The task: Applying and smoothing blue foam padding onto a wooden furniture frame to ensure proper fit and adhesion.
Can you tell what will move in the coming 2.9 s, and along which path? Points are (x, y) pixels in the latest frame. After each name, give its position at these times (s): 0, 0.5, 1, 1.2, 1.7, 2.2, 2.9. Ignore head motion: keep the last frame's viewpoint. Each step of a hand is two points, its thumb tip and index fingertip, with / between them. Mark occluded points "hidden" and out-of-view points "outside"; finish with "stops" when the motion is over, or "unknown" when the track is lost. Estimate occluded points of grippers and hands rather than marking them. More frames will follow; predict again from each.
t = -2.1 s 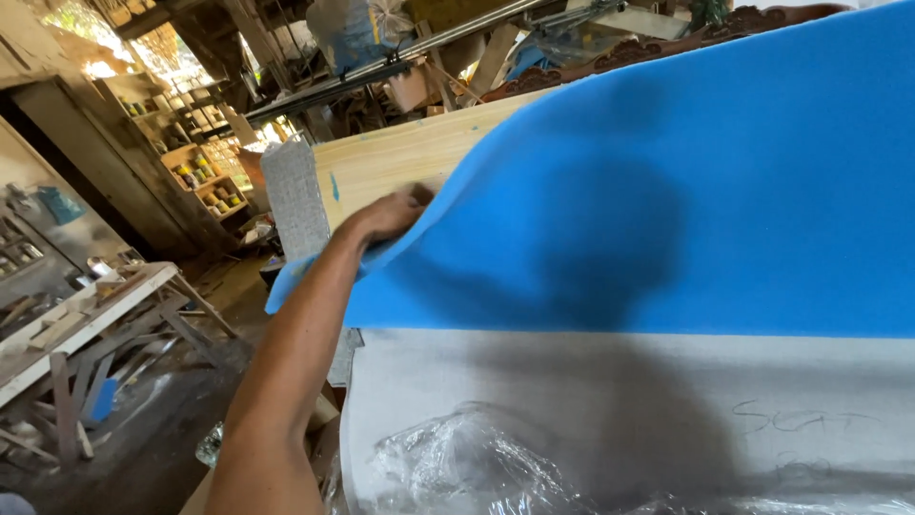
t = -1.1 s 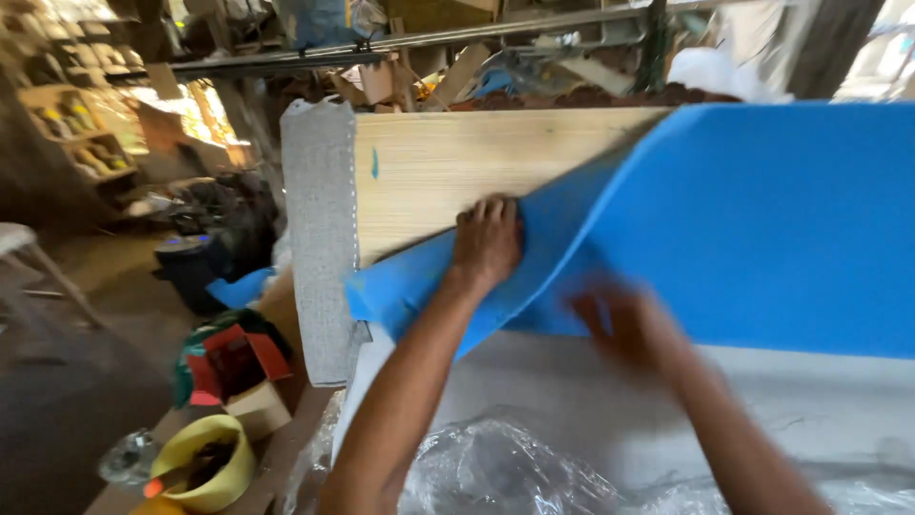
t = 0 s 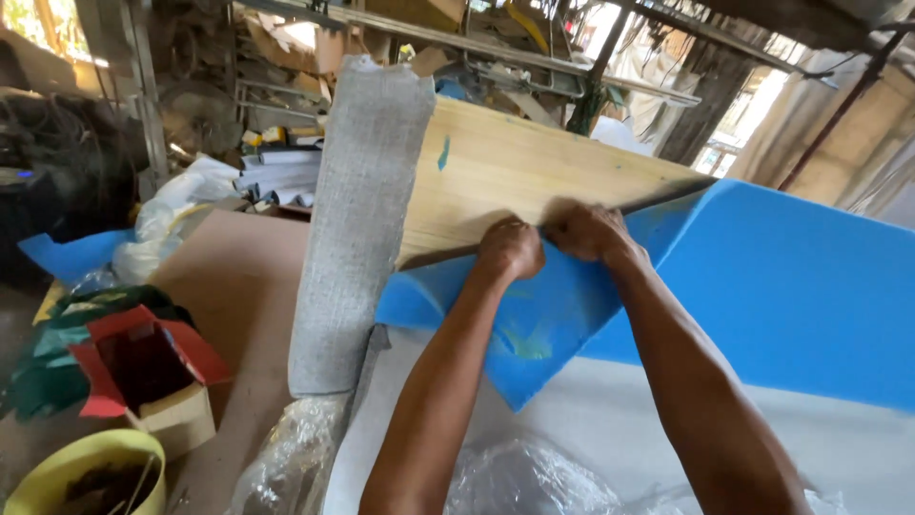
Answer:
left hand: (532, 251)/(523, 256) (528, 245)/(507, 249) (527, 250)/(512, 252) (528, 253)/(512, 256) (515, 275)/(516, 280) (511, 281)/(504, 281) (519, 284)/(514, 283)
right hand: (541, 232)/(564, 237) (532, 232)/(546, 231) (518, 244)/(538, 223) (519, 243)/(540, 230) (526, 269)/(530, 272) (520, 274)/(514, 274) (532, 274)/(533, 273)

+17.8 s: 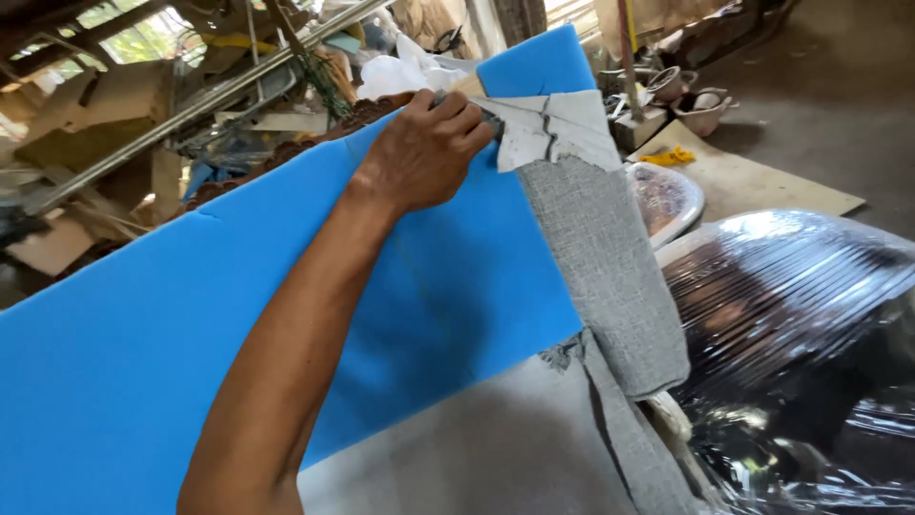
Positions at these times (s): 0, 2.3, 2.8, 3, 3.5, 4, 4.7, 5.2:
large blue foam sheet: (200, 358) (136, 410) (439, 293) (290, 326) (173, 368) (158, 378) (179, 371) (160, 383)
left hand: (478, 135)/(482, 125) (420, 187)/(414, 162) (565, 257)/(574, 219) (476, 209)/(475, 160) (411, 197)/(409, 156) (384, 138)/(385, 131) (382, 127)/(381, 135) (340, 144)/(330, 142)

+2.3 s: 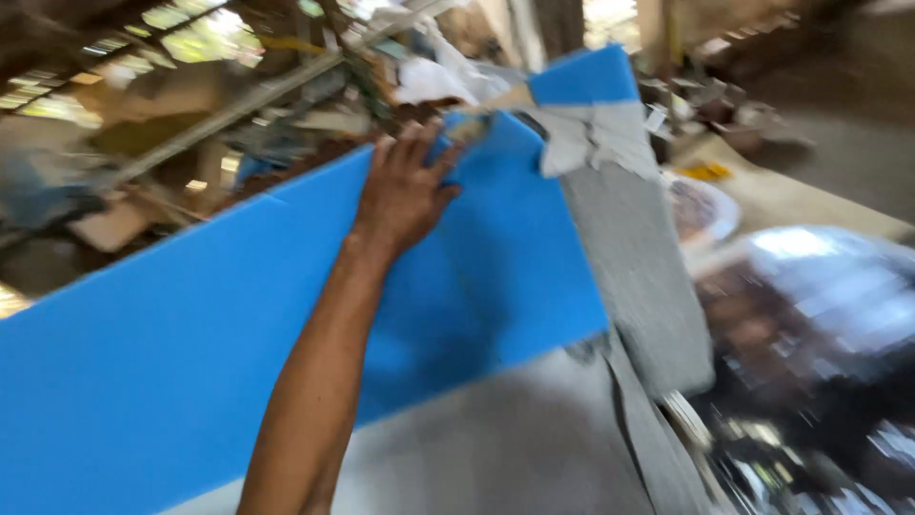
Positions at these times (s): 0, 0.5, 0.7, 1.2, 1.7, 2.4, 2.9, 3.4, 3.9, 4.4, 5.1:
large blue foam sheet: (214, 351) (463, 281) (335, 299) (239, 324) (226, 332) (245, 326) (230, 335) (242, 342) (251, 339) (248, 337) (224, 348)
left hand: (453, 184)/(450, 163) (580, 256)/(590, 221) (502, 207)/(503, 163) (444, 194)/(445, 158) (425, 141)/(425, 135) (424, 132)/(423, 138) (388, 145)/(380, 143) (387, 146)/(386, 153) (381, 152)/(381, 154) (368, 157)/(370, 163) (332, 165)/(335, 179)
right hand: outside/(536, 514) outside unknown

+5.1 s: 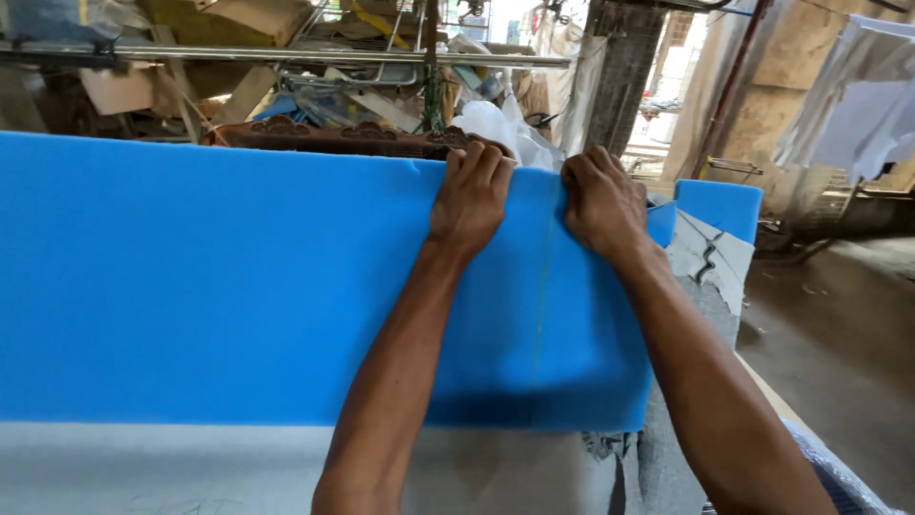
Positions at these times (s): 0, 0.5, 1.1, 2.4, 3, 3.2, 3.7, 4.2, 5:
left hand: (517, 168)/(502, 180) (506, 163)/(504, 177) (515, 171)/(505, 186) (538, 198)/(533, 195) (558, 197)/(546, 184) (558, 193)/(553, 184) (557, 195)/(551, 198) (533, 201)/(538, 198) (405, 161)/(408, 145)
right hand: (566, 178)/(568, 178) (531, 174)/(521, 173) (523, 174)/(520, 179) (569, 192)/(562, 183) (581, 198)/(576, 173) (574, 191)/(563, 182) (570, 199)/(563, 192) (561, 210)/(558, 193) (509, 209)/(506, 183)

